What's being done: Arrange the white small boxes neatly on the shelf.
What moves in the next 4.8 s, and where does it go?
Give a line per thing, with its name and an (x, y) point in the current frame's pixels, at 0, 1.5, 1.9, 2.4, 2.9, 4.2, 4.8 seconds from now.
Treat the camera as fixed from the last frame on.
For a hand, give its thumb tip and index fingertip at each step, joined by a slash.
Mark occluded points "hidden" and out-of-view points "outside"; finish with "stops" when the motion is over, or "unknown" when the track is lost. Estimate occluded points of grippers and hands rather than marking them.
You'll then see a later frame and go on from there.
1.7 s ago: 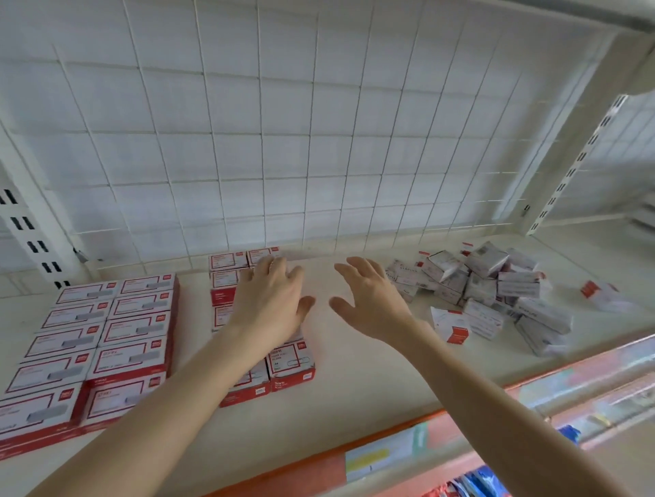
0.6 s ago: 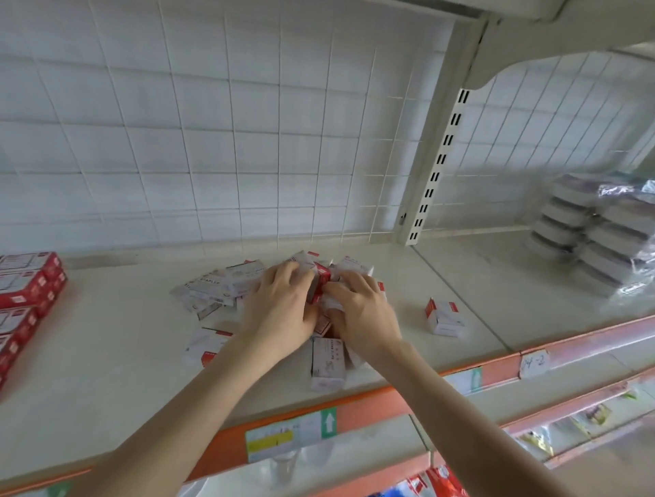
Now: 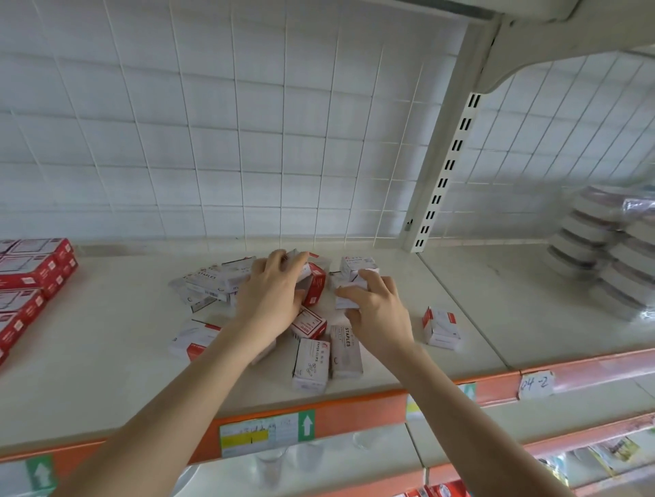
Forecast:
red and white small box: (308, 324) (292, 316) (302, 302) (297, 300) (302, 312) (274, 298) (284, 306)
red and white small box: (313, 284) (313, 284) (313, 284) (313, 284) (313, 284) (317, 279) (293, 282)
left hand: (300, 285)/(303, 245) (252, 303)/(249, 288) (305, 318)/(288, 280) (305, 309)/(302, 270) (314, 318)/(301, 269) (281, 304)/(275, 268) (299, 301)/(290, 251)
right hand: (354, 310)/(336, 290) (287, 321)/(290, 294) (304, 296)/(310, 271) (316, 292)/(303, 290) (312, 302)/(303, 295) (324, 273)/(319, 256) (295, 285)/(294, 261)

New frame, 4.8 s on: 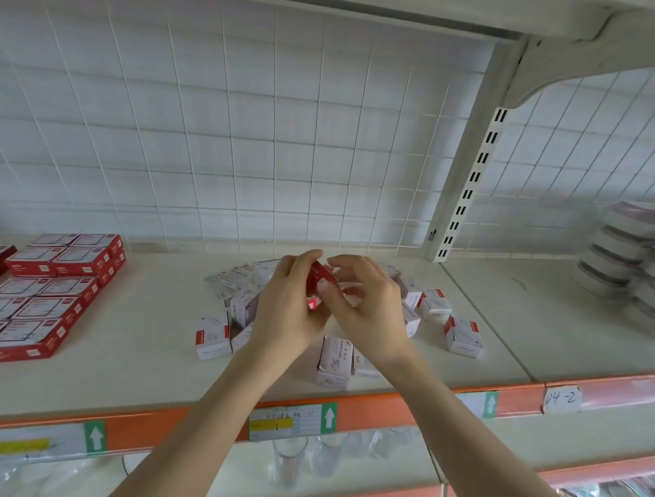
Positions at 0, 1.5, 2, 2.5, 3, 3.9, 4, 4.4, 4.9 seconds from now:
red and white small box: (312, 301) (306, 296) (292, 295) (219, 296) (70, 304) (44, 286) (44, 286) (48, 280) (49, 277)
red and white small box: (323, 277) (355, 320) (347, 322) (273, 292) (107, 299) (61, 294) (57, 293) (55, 295) (51, 279)
left hand: (325, 300)/(319, 252) (315, 299)/(302, 263) (294, 307)/(292, 270) (212, 324)/(215, 279) (41, 323)/(60, 284) (13, 286)/(42, 256) (14, 284)/(42, 255) (17, 277)/(44, 252) (17, 278)/(34, 248)
right hand: (323, 282)/(323, 261) (348, 328)/(349, 295) (341, 326)/(342, 298) (268, 300)/(266, 272) (102, 311)/(100, 279) (53, 302)/(63, 271) (51, 299)/(58, 269) (47, 301)/(56, 270) (45, 286)/(52, 258)

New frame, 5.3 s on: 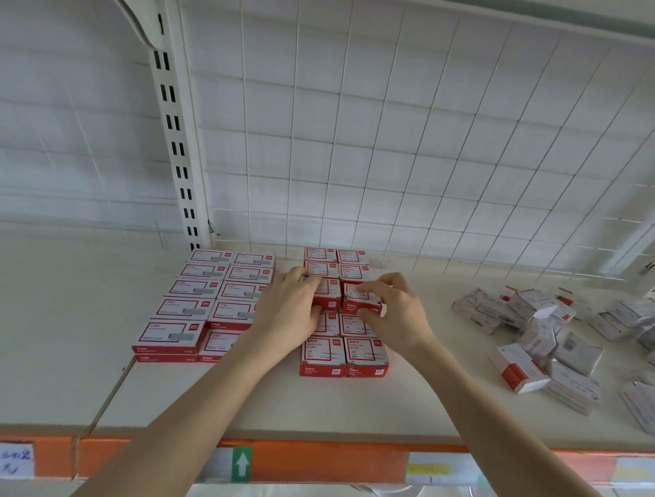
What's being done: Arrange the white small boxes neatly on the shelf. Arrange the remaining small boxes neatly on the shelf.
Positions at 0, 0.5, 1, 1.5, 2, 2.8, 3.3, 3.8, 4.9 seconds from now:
small white printed box: (572, 386) (572, 386) (572, 386) (572, 386) (572, 386) (572, 380) (589, 373) (600, 350) (610, 350)
small white printed box: (538, 338) (538, 338) (538, 338) hidden hidden (553, 340) (564, 350) (554, 351) (603, 349)
left hand: (321, 296)/(323, 265) (325, 296)/(326, 264) (352, 297)/(346, 256) (475, 340)/(466, 301) (566, 346)/(548, 322) (548, 353)/(530, 309) (564, 356)/(553, 311) (552, 358)/(540, 318) (517, 313)/(498, 276)
right hand: (358, 304)/(358, 280) (354, 298)/(353, 275) (371, 309)/(374, 277) (490, 338)/(490, 301) (570, 365)/(557, 338) (582, 397)/(555, 360) (593, 383)/(580, 345) (611, 351)/(601, 329) (628, 352)/(612, 332)

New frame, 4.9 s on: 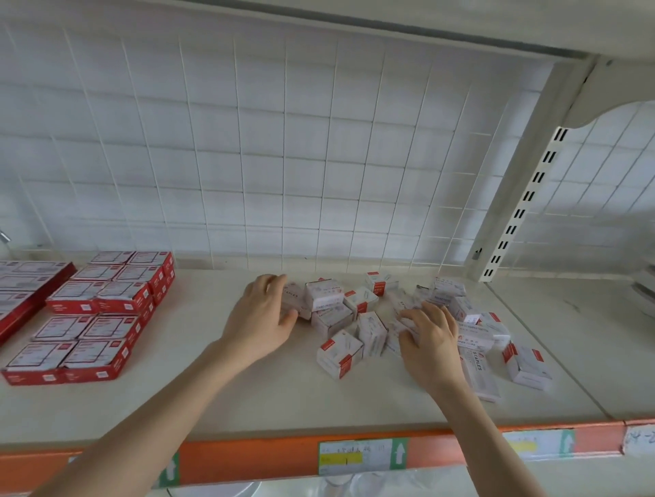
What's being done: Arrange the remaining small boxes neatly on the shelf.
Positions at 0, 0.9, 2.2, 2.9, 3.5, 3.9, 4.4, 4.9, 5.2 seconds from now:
flat white staples box: (294, 298) (281, 306) (240, 359) (222, 341) (223, 322) (230, 315) (246, 310) (216, 296) (216, 294)
flat white staples box: hidden (299, 301) (258, 337) (266, 347) (261, 359) (261, 359) (258, 347) (249, 321) (248, 320)
left hand: (294, 302)/(284, 266) (288, 321)/(286, 297) (225, 361)/(235, 321) (205, 338)/(211, 302) (200, 317)/(211, 293) (196, 318)/(208, 299) (229, 308)/(240, 303) (212, 317)/(223, 291) (224, 320)/(226, 288)
right hand: (409, 334)/(403, 315) (321, 316)/(305, 285) (266, 341)/(254, 324) (274, 346)/(256, 321) (208, 328)/(207, 307) (215, 319)/(218, 298) (242, 351)/(235, 318) (243, 322)/(239, 304) (252, 320)/(238, 301)

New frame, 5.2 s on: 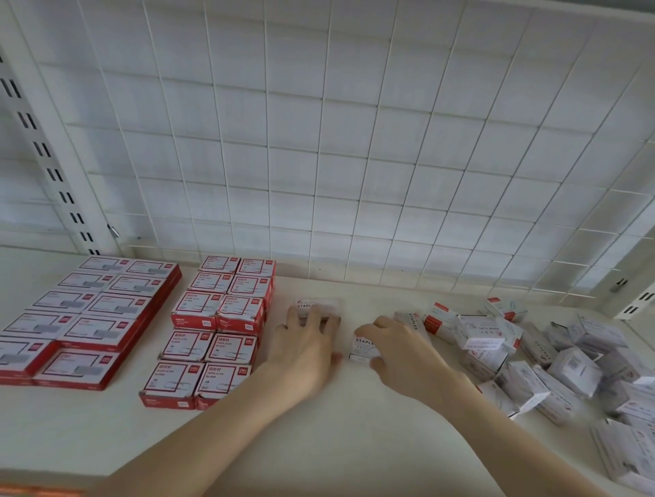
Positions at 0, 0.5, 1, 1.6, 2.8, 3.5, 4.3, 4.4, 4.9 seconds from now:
flat white staples box: (317, 308) (326, 298) (326, 297) (321, 300) stops
flat white staples box: (365, 349) (366, 347) (361, 314) (318, 285) (321, 288) stops
flat white staples box: (411, 324) (411, 324) hidden hidden hidden hidden (389, 344) (384, 351) (402, 362)
left hand: (339, 347)/(335, 307) (343, 335)/(343, 300) (338, 339)/(328, 304) (333, 342)/(313, 322) (331, 342)/(317, 323) (358, 353)/(344, 337) (366, 354)/(355, 336) (372, 354)/(363, 331) (420, 363)/(414, 338)
right hand: (370, 350)/(351, 325) (372, 352)/(361, 327) (372, 320)/(358, 298) (331, 288)/(317, 269) (332, 299)/(320, 275) (392, 333)/(384, 306) (397, 360)/(387, 322) (400, 364)/(383, 330) (464, 351)/(456, 322)

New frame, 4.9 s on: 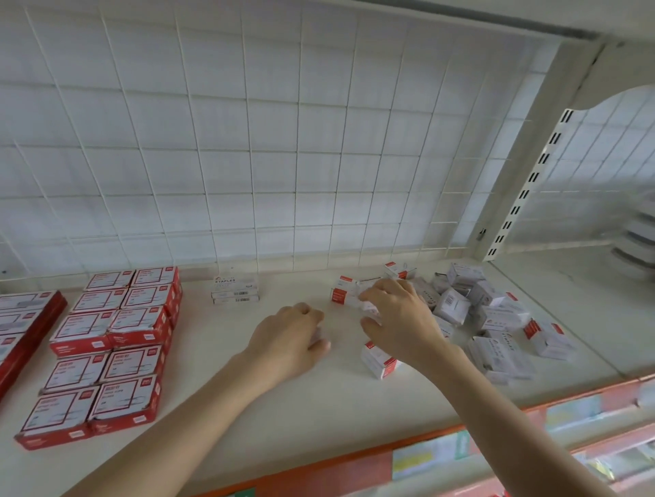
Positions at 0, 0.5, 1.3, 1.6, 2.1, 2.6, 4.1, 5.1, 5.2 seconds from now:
flat white staples box: (316, 334) (295, 339) stops
flat white staples box: hidden hidden hidden (431, 290) (431, 290) (431, 290) (431, 301) (419, 295) (416, 296)
left hand: (329, 330)/(325, 310) (406, 331)/(400, 314) (471, 327)/(468, 285) (462, 330)/(474, 301) (444, 339)/(452, 305) (467, 318)/(465, 310) (431, 348)/(423, 338) (446, 324)/(419, 275) (432, 319)/(410, 275)
right hand: (363, 310)/(356, 288) (441, 323)/(428, 311) (495, 297)/(481, 288) (477, 325)/(469, 303) (489, 299)/(481, 285) (506, 323)/(500, 293) (439, 313)/(432, 298) (416, 312)/(409, 283) (407, 306)/(402, 275)

